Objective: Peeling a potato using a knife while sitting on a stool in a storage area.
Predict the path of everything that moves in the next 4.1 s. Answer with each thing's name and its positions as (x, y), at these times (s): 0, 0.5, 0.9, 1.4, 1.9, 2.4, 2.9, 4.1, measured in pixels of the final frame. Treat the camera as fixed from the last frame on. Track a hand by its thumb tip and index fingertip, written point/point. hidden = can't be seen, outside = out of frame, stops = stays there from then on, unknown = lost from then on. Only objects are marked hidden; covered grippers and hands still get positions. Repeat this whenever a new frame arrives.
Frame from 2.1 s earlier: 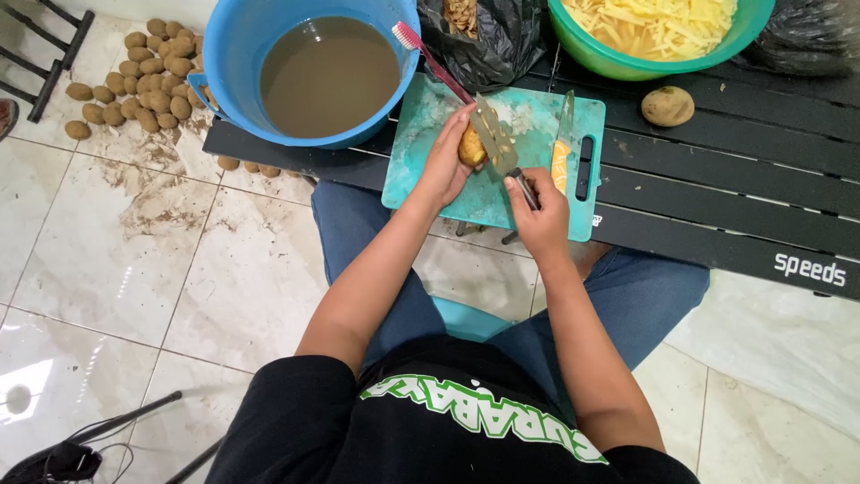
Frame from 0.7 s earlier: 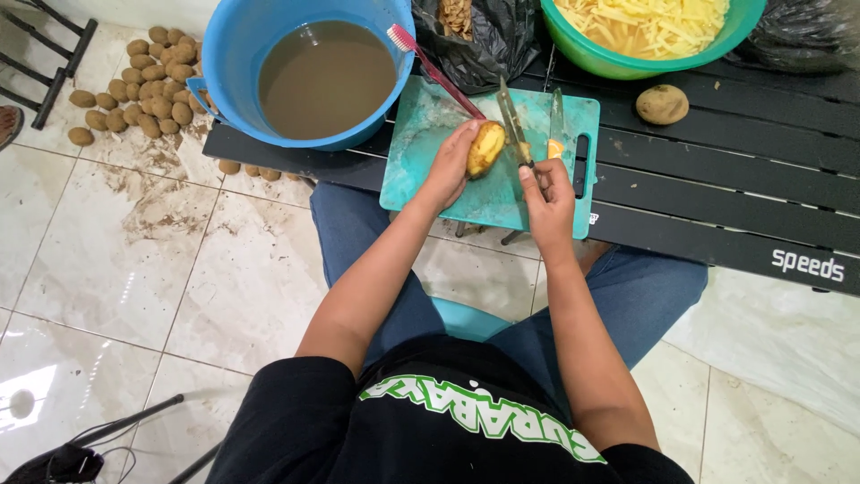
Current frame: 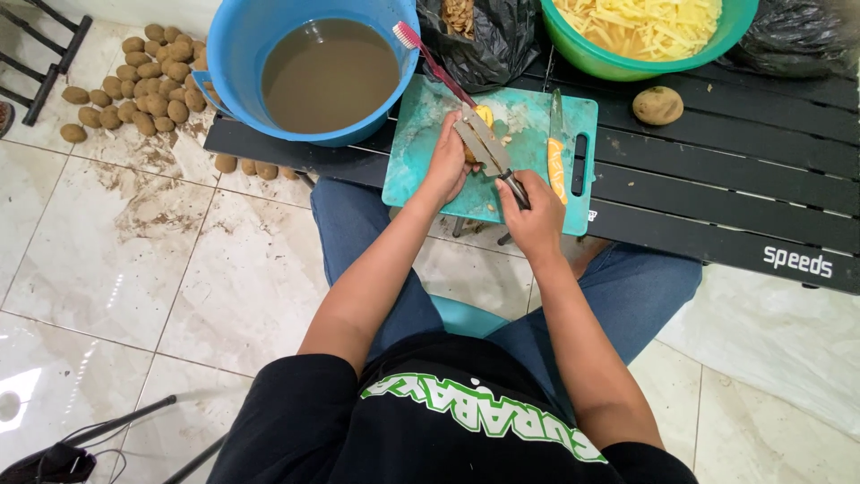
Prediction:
partly peeled potato: (478, 132) (479, 153) (474, 148) (493, 150) (489, 149) (487, 151) (489, 141) (472, 136)
black-handled peeler knife: (492, 156) (501, 147) (501, 150) (525, 136) (517, 145) (514, 149) (539, 136) (496, 156)
left hand: (452, 121)/(470, 114) (469, 122)/(482, 123) (463, 121)/(477, 121) (483, 128)/(499, 118) (482, 129)/(490, 117) (479, 128)/(486, 118) (474, 121)/(485, 112) (462, 119)/(470, 125)
right hand: (499, 180)/(511, 184) (505, 175)/(513, 183) (508, 174)/(514, 186) (531, 164)/(534, 177) (525, 172)/(526, 186) (522, 174)/(525, 187) (540, 166)/(542, 178) (506, 181)/(516, 191)

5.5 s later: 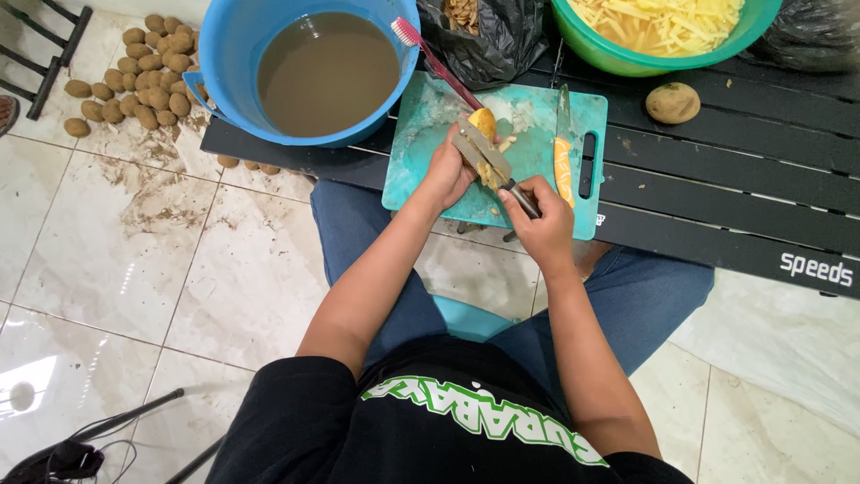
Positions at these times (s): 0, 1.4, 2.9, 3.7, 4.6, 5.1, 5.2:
partly peeled potato: (481, 132) (478, 128) (490, 142) (488, 154) (499, 156) (483, 154) (485, 156)
black-handled peeler knife: (494, 167) (492, 164) (502, 157) (516, 148) (529, 139) (507, 153) (511, 151)
left hand: (460, 119)/(486, 128) (457, 113)/(486, 123) (468, 127)/(492, 130) (475, 129)/(495, 130) (488, 133)/(508, 133) (479, 121)/(494, 135) (483, 120)/(498, 134)
right hand: (505, 189)/(518, 200) (501, 189)/(517, 201) (508, 183)/(520, 199) (522, 175)/(527, 192) (534, 167)/(537, 188) (513, 180)/(523, 196) (516, 178)/(524, 195)

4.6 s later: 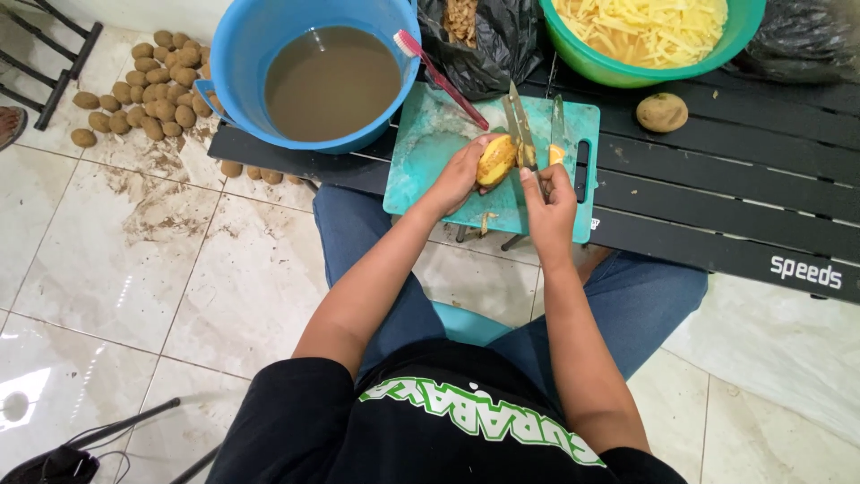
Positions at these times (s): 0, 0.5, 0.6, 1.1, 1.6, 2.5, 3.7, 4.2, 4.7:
partly peeled potato: (496, 160) (480, 158) (483, 159) (489, 161) (498, 165) (483, 142) (500, 148) (497, 152) (475, 148)
black-handled peeler knife: (524, 142) (503, 156) (507, 154) (514, 149) (524, 143) (516, 156) (536, 136) (537, 112) (503, 151)
left hand: (485, 137)/(505, 138) (476, 126)/(490, 140) (480, 125)/(494, 138) (486, 133)/(496, 126) (493, 142)/(509, 136) (478, 130)/(489, 118) (513, 170)/(497, 122) (495, 134)/(503, 124) (471, 120)/(484, 130)
right hand: (530, 169)/(533, 189) (509, 182)/(519, 197) (512, 179)/(520, 196) (519, 175)/(526, 192) (529, 169)/(533, 187) (525, 179)/(529, 188) (521, 150)/(523, 142) (505, 161)/(519, 132) (512, 177)/(519, 183)

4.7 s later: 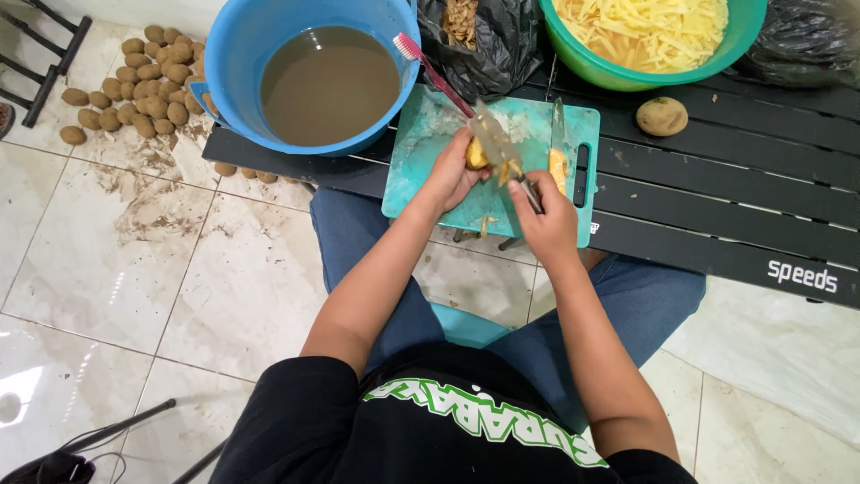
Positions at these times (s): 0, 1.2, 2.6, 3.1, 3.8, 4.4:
partly peeled potato: (477, 152) (489, 137) (494, 153) (481, 148) (485, 133) (487, 137)
black-handled peeler knife: (505, 156) (493, 162) (526, 146) (513, 153) (505, 163) (505, 162)
right hand: (514, 182)/(521, 188) (501, 186)/(515, 182) (531, 169)/(529, 172) (513, 178)/(525, 176) (509, 184)/(520, 187) (512, 187)/(523, 192)

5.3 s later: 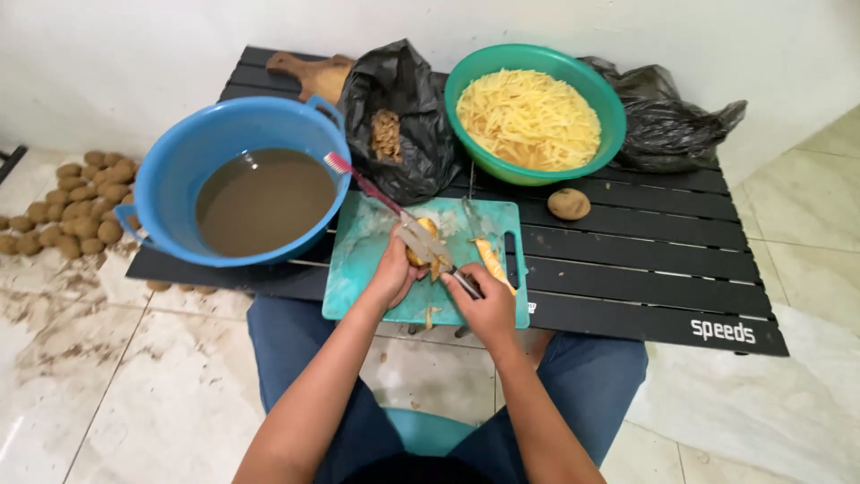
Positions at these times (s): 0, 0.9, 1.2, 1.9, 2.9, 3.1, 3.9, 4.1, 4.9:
partly peeled potato: (422, 241) (427, 260) (433, 262) (411, 250) (418, 252) (412, 246) (422, 264) (418, 260) (428, 259)
black-handled peeler knife: (438, 253) (440, 250) (445, 244) (438, 259) (437, 259) (435, 261) (445, 257) (443, 256) (460, 238)
left hand: (400, 227)/(417, 227) (415, 242)/(426, 229) (421, 244)/(434, 229) (401, 228)/(412, 222) (406, 236)/(421, 227) (397, 232)/(410, 224) (415, 238)/(430, 228) (410, 237)/(424, 228) (420, 239)/(435, 231)
right hand: (444, 277)/(455, 279) (450, 271)/(457, 279) (454, 268)/(460, 278) (452, 280)/(456, 283) (452, 280)/(457, 281) (452, 282)/(455, 284) (455, 276)/(461, 283) (454, 277)/(460, 284) (469, 265)/(469, 274)

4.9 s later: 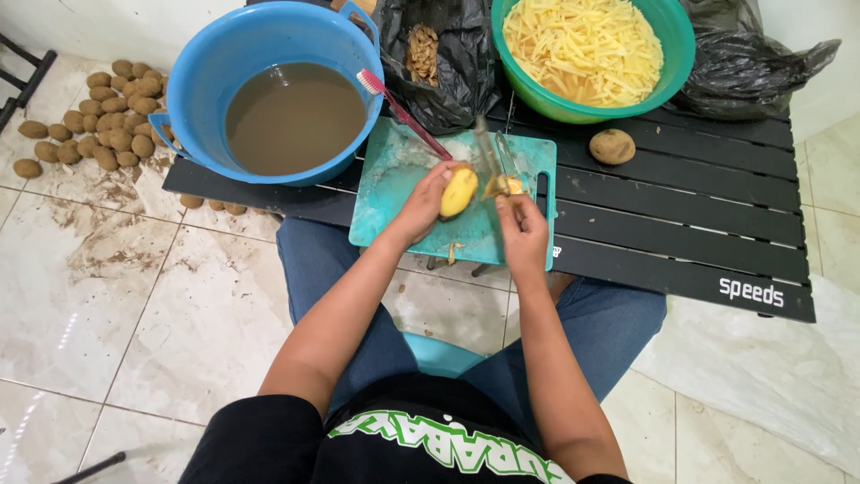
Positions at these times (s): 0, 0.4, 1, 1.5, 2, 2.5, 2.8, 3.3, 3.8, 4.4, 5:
black-handled peeler knife: (494, 171) (477, 187) (474, 191) (498, 172) (477, 188) (476, 190) (477, 190) (479, 186) (484, 185) (474, 189) (532, 162)
left hand: (452, 169)/(468, 162) (441, 164)/(453, 150) (434, 168)/(448, 154) (447, 171)/(463, 157) (443, 166)/(450, 149) (445, 170)/(455, 152) (440, 167)/(455, 154) (443, 170)/(456, 157) (436, 169)/(450, 154) (438, 175)/(448, 155) (437, 163)/(454, 153)
right hand: (501, 200)/(499, 208) (487, 217)/(491, 216) (486, 220)/(491, 220) (507, 205)/(503, 210) (489, 215)/(491, 218) (487, 217)/(492, 219) (487, 217)/(490, 223) (490, 216)/(491, 222) (494, 213)/(494, 219) (483, 218)/(490, 223) (529, 193)/(522, 209)

